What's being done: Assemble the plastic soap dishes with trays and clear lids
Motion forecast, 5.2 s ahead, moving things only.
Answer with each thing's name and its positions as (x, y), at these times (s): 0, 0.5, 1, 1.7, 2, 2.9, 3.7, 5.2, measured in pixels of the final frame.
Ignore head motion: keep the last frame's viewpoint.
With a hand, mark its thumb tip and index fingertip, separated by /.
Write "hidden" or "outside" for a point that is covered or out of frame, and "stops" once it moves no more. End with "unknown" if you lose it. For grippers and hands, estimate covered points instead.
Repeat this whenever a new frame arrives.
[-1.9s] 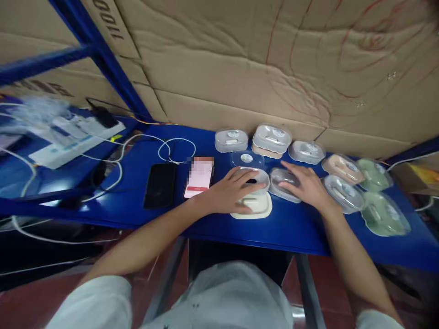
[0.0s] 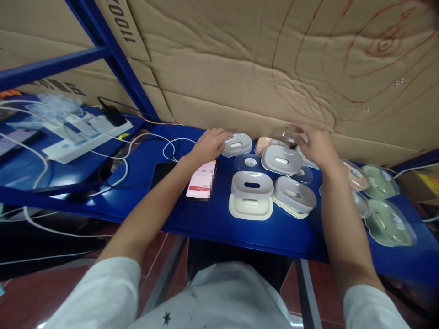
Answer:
gray slotted soap dish: (252, 185) (252, 185) (252, 185) (252, 199) (253, 199) (253, 201) (252, 202) (237, 179)
gray slotted soap dish: (281, 160) (310, 174) stops
peach slotted soap dish: (266, 145) (266, 145) (266, 145) (266, 145) (262, 149) (252, 153) (255, 157) (267, 153)
clear plastic lid: (218, 133) (210, 137) stops
clear plastic lid: hidden hidden hidden (275, 146) (274, 145) (277, 145) (285, 150) (285, 150)
left hand: (224, 146)/(233, 138) (231, 156)/(238, 147) (233, 143)/(238, 136) (264, 242)/(278, 223) (249, 226)/(258, 210) (248, 226)/(256, 209) (248, 226)/(255, 210) (267, 225)/(270, 188)
right hand: (291, 138)/(287, 126) (267, 153)/(266, 139) (267, 155)/(266, 142) (295, 139)/(284, 127) (264, 153)/(258, 140) (260, 157)/(260, 143) (262, 161)/(259, 153) (283, 246)/(287, 202)

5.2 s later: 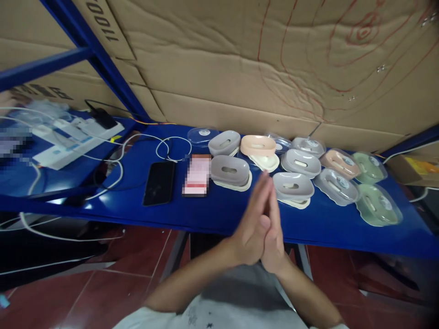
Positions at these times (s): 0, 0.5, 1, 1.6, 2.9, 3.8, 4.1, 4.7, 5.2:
gray slotted soap dish: (294, 186) (294, 186) (294, 186) (294, 186) (294, 186) (294, 186) (294, 186) (294, 186) (270, 202)
gray slotted soap dish: (300, 163) (300, 163) (300, 163) (298, 160) (297, 160) (295, 160) (284, 145) (308, 186) (308, 186)
left hand: (260, 211)/(261, 176) (273, 211)/(268, 169) (242, 203)/(235, 148) (237, 199)/(242, 178) (238, 200)/(244, 182) (238, 200)/(244, 181) (238, 201)/(244, 182) (241, 206)/(246, 185) (268, 236)/(282, 222)
right hand: (276, 229)/(278, 189) (256, 242)/(261, 198) unknown

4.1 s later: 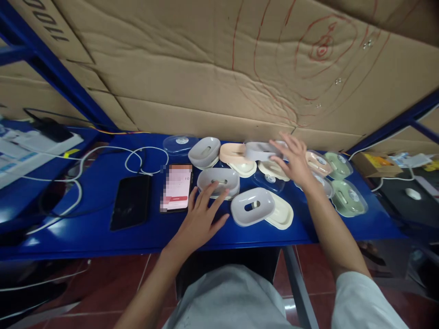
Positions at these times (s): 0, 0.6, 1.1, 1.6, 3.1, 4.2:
gray slotted soap dish: (264, 151) (244, 159) stops
gray slotted soap dish: (286, 150) (286, 150) (286, 150) (286, 150) (283, 151) (286, 135)
clear plastic lid: (285, 147) (284, 147) (283, 150) (259, 143) (254, 142) (254, 142)
left hand: (224, 211)/(229, 191) (226, 216)/(231, 194) (256, 244)/(269, 227) (256, 222)/(267, 218) (233, 215)/(235, 197) (241, 211)/(244, 198)
right hand: (274, 156)/(272, 142) (282, 157)/(286, 142) (282, 155)/(286, 143) (265, 154)/(261, 136) (282, 161)/(281, 145) (305, 161)/(310, 147)

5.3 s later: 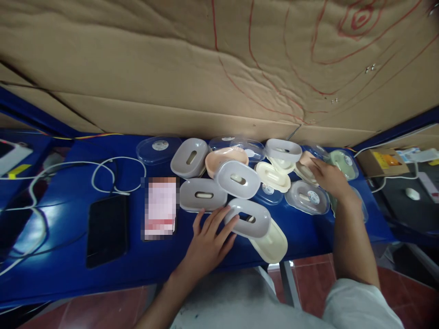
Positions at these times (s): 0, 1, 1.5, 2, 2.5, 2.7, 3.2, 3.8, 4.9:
peach slotted soap dish: (309, 165) (289, 156) stops
gray slotted soap dish: (307, 197) (307, 197) (301, 203) (283, 177) (286, 198) stops
green slotted soap dish: (350, 206) (350, 206) (350, 206) (350, 206) (342, 200) (318, 190) (226, 172) (209, 172) (240, 140)
clear plastic lid: (354, 204) (354, 204) (354, 204) (354, 204) (351, 199) (328, 190) (246, 147) (249, 155) hidden
left hand: (235, 232)/(238, 217) (234, 231)/(238, 218) (233, 231)/(238, 219) (233, 231)/(238, 218) (233, 231)/(239, 218) (230, 235)/(238, 223) (224, 191)/(192, 135) (220, 193)/(187, 143) (212, 188)/(211, 164)
right hand: (310, 167)/(307, 160) (312, 204)/(309, 190) (297, 218)/(296, 203) (295, 193)/(295, 176) (339, 210)/(357, 196) (317, 207)/(338, 189) (263, 175)/(248, 134) (223, 200)/(207, 175) (293, 234)/(296, 219)

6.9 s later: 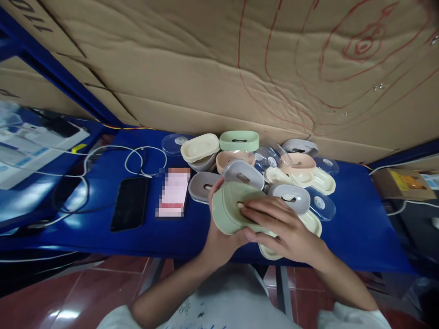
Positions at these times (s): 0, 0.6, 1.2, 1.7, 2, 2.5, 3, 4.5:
gray slotted soap dish: (248, 217) (248, 217) (248, 217) (248, 217) (248, 217) (248, 217) (248, 217) (227, 222)
green slotted soap dish: (240, 207) (261, 149) (280, 191) stops
cream soap tray: (271, 250) (271, 250) (271, 250) (271, 250) (269, 251) (266, 253) (264, 263) (255, 274)
cream soap tray: hidden (207, 181) (227, 141) (219, 149) (197, 159) (165, 179) stops
left hand: (255, 234)/(224, 180) (222, 188)/(184, 160) (224, 148)/(207, 124) (216, 168)/(205, 144) (217, 192)/(209, 166) (226, 191)/(232, 178) (210, 221)/(224, 214) (170, 208)/(169, 194)
right hand: (252, 246)/(243, 211) (271, 166)/(264, 148) (311, 236)/(300, 234) (309, 236)/(270, 235) (311, 221)/(276, 199) (264, 241)/(269, 224) (270, 242)/(268, 231) (238, 251)/(231, 241)

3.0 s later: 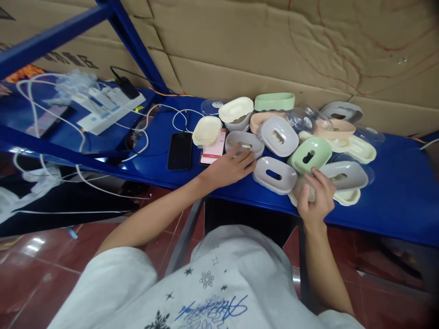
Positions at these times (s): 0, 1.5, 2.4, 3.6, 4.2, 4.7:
gray slotted soap dish: (274, 175) (256, 179) (270, 172) (243, 183) (255, 184) (256, 182)
gray slotted soap dish: (344, 175) (344, 175) (344, 175) (344, 175) (343, 177) (351, 159)
cream soap tray: (302, 190) (301, 179) stops
cream soap tray: (207, 131) (206, 130) (219, 154) hidden hidden hidden
left hand: (246, 166)/(258, 164) (212, 153)/(211, 142) (207, 175)/(211, 171) (230, 197)/(235, 186) (241, 197)/(247, 187) (244, 194)/(248, 183)
right hand: (304, 186)/(304, 174) (269, 196)/(264, 185) (278, 191)/(278, 181) (277, 201)/(280, 183) (328, 192)/(332, 175) (312, 196)/(314, 183)

